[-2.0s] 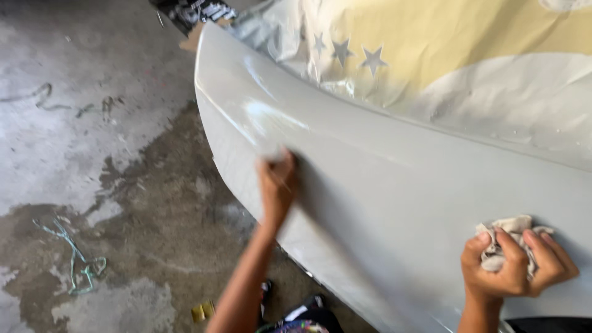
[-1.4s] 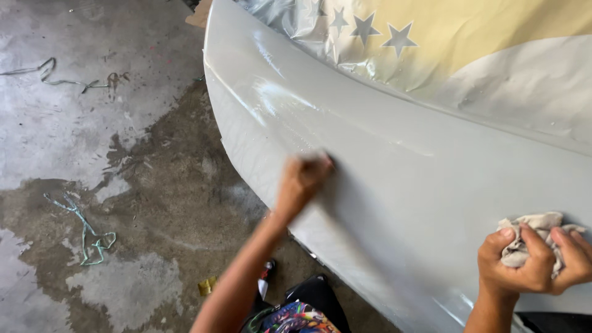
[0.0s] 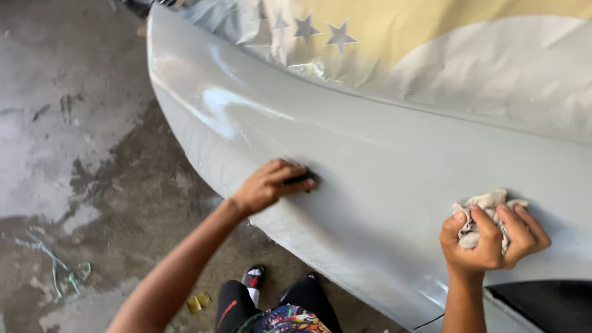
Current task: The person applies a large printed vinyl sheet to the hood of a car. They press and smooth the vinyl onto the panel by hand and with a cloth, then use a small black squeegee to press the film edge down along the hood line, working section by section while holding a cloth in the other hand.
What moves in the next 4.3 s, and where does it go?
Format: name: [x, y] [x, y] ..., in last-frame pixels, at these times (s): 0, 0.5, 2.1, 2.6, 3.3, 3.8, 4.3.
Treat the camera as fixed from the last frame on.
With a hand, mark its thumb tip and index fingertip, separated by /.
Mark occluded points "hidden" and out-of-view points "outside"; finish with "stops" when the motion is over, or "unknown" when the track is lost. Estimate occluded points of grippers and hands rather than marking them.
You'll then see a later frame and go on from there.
small black squeegee block: [300, 178] [333, 197] [167, 44] [176, 59] [283, 133] [299, 131] [289, 126]
crumpled off-white cloth: [485, 215] [482, 208] hidden [323, 93] [321, 93] stops
left hand: [276, 166]/[291, 166] [311, 189]/[321, 178] [188, 68]/[183, 50] [200, 78]/[203, 69] [264, 131]/[265, 116] [268, 116]/[275, 99] [259, 111]/[266, 97]
right hand: [460, 212]/[471, 210] [460, 206]/[471, 202] [445, 177]/[455, 178] [308, 94]/[319, 87] [308, 91]/[316, 86] stops

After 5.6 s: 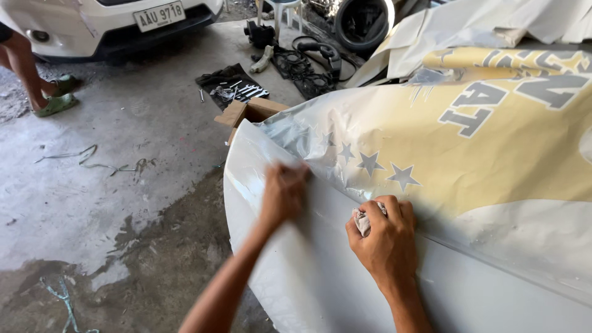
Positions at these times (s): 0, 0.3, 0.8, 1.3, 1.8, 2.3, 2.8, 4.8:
small black squeegee block: [303, 173] [241, 126] [245, 128] [246, 137] [252, 131] [262, 135] [295, 155] [344, 288]
left hand: [287, 180]/[296, 169] [254, 144]/[257, 137] [266, 152]/[270, 145] [252, 148]/[257, 154] [259, 148]/[264, 144] [268, 157]/[278, 144] [287, 169]/[296, 156] [326, 279]/[337, 266]
right hand: [356, 217]/[363, 210] [355, 218]/[361, 213] [355, 219]/[361, 215] [357, 218]/[362, 211] [363, 212]/[370, 200] [360, 211]/[366, 200] [360, 210]/[368, 196] [361, 208]/[375, 187]

